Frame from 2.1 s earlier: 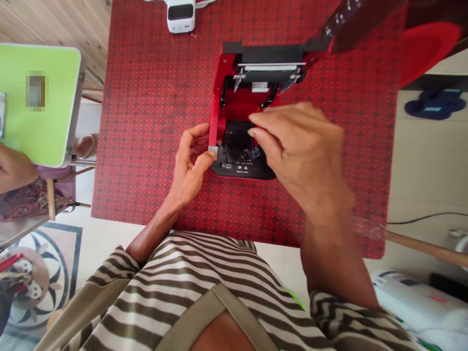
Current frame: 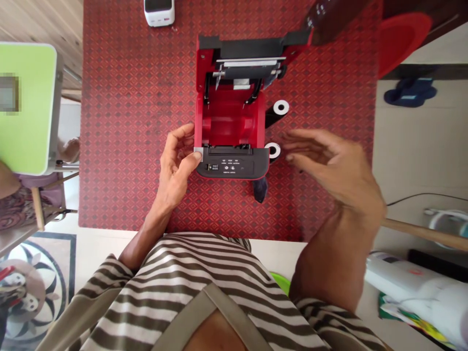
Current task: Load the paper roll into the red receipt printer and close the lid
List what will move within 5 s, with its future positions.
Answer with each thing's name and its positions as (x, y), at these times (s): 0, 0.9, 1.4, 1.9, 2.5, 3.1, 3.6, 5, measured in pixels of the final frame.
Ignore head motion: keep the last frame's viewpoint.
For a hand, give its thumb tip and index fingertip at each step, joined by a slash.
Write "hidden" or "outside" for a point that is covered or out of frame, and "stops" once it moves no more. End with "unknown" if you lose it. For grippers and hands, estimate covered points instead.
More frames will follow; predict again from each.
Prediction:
red and black receipt printer: (234, 109) (233, 103) (233, 103) (233, 103) (233, 103) (233, 103) (233, 103) (235, 124)
black paper roll with white core: (276, 112) (322, 117) (235, 127) (224, 129) (223, 131) (223, 127) (227, 130) hidden
left hand: (197, 155)/(193, 128) (201, 166)/(194, 125) (224, 191)/(230, 148) (203, 148)/(217, 145) (207, 141)/(216, 141) (207, 140)/(217, 139) (217, 149)/(226, 153) (217, 158)/(228, 158)
right hand: (277, 158)/(280, 133) (280, 139)/(289, 118) (240, 137)/(226, 121) (230, 133)/(222, 137) (228, 128)/(220, 133) (231, 126)/(215, 132) (235, 144)/(216, 154) (281, 116)/(237, 108)

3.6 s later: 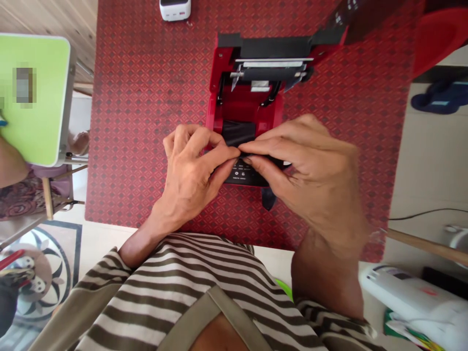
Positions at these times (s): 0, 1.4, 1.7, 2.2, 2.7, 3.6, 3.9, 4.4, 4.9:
red and black receipt printer: (249, 107) (249, 128) (247, 131) (245, 131) (246, 130) (245, 131) (245, 131) (247, 115) (248, 108)
left hand: (227, 152)/(236, 156) (227, 162)/(237, 162) (228, 161)/(239, 163) (221, 147)/(198, 99) (212, 143)/(197, 111) (210, 160)/(204, 132) (209, 156)/(203, 132) (209, 160)/(204, 132) (200, 156)/(207, 133)
right hand: (247, 149)/(226, 158) (304, 123)/(253, 111) (282, 150)/(242, 138) (271, 159)/(246, 151) (266, 163)/(248, 147) (262, 182)/(283, 159) (259, 183)/(280, 161) (275, 175)/(286, 153) (231, 135)/(227, 133)

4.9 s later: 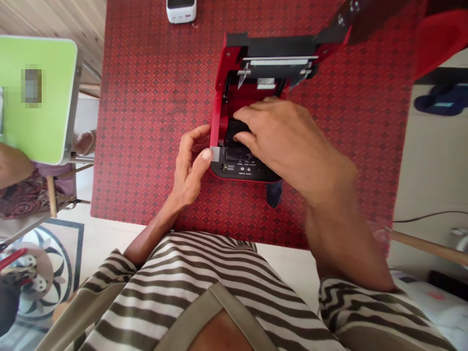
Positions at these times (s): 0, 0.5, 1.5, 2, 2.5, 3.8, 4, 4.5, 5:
black paper roll with white core: (293, 153) (293, 153) (293, 153) (291, 155) (380, 153) (241, 127) (241, 130) (244, 128) (246, 130)
black paper roll with white core: (238, 131) (242, 128) (301, 114) stops
left hand: (207, 152)/(213, 130) (204, 150)/(213, 133) (207, 153)/(211, 130) (207, 151)/(212, 131) (210, 169)/(204, 127) (230, 153)/(236, 148) (232, 151)/(236, 147) (235, 147)/(235, 144) (233, 148)/(240, 147)
right hand: (236, 133)/(232, 131) (238, 132)/(233, 130) (282, 129)/(297, 112) (288, 164)/(287, 146) (322, 158)/(333, 143) (240, 131)/(236, 143) (238, 134)/(238, 137) (244, 135)/(237, 137) (336, 39)/outside

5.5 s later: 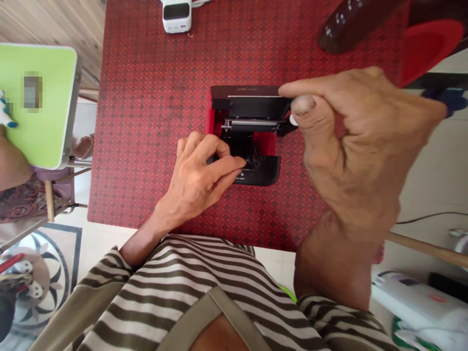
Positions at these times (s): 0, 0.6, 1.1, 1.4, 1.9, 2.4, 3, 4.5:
left hand: (236, 162)/(243, 163) (221, 165)/(246, 164) (253, 168)/(245, 166) (244, 159)/(259, 159) (251, 165)/(262, 165) (233, 154)/(243, 139) (223, 143)/(211, 109) (213, 156)/(208, 125)
right hand: (298, 94)/(267, 97) (282, 133)/(254, 131) (286, 122)/(256, 122) (286, 120)/(258, 123) (277, 143)/(252, 143) (268, 156)/(247, 149) (265, 161)/(249, 148) (281, 176)/(266, 157)

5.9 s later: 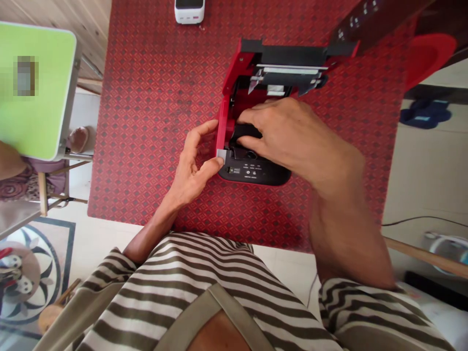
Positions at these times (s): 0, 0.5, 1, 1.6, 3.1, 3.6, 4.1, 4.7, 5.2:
black paper roll with white core: (246, 132) (318, 128) (292, 156) (291, 160) stops
black paper roll with white core: (313, 122) (313, 122) (313, 122) (313, 122) (252, 129) (242, 131) (243, 131) (247, 131) (250, 135)
left hand: (223, 165)/(219, 124) (222, 166)/(218, 124) (216, 162)/(214, 123) (218, 163)/(214, 123) (226, 155)/(245, 148) (233, 148)/(240, 148) (235, 144)/(240, 144) (244, 142)/(246, 135) (248, 163)/(251, 159)
right hand: (236, 140)/(240, 136) (290, 140)/(297, 125) (278, 166)/(284, 152) (303, 145)/(315, 121) (254, 135)/(241, 135) (248, 130)/(238, 138) (254, 132)/(232, 144) (253, 141)/(237, 144) (266, 160)/(249, 168)

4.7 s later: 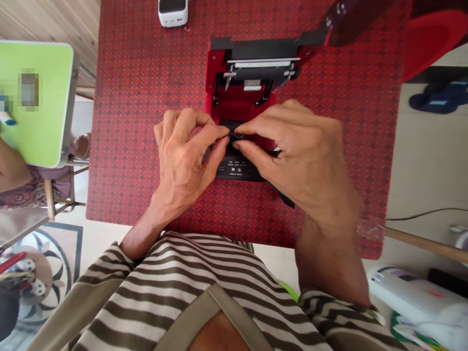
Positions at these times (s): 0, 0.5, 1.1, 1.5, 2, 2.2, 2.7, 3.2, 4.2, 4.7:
red and black receipt printer: (244, 107) (244, 107) (244, 107) (244, 107) (244, 127) (243, 128) stops
left hand: (227, 140)/(231, 133) (233, 160)/(235, 157) (228, 160)/(238, 160) (220, 159)/(237, 161) (225, 158)/(238, 162) (226, 156)/(237, 161) (227, 158)/(238, 163) (206, 138)/(194, 110) (199, 148)/(204, 118) (202, 149)/(208, 118)
right hand: (236, 138)/(222, 143) (250, 157)/(234, 165) (255, 167)/(239, 168) (292, 61)/outside (269, 135)/(252, 131) (262, 152)/(244, 141) (252, 172)/(243, 140) (253, 166)/(245, 137) (269, 190)/(301, 156) (268, 193)/(301, 163)

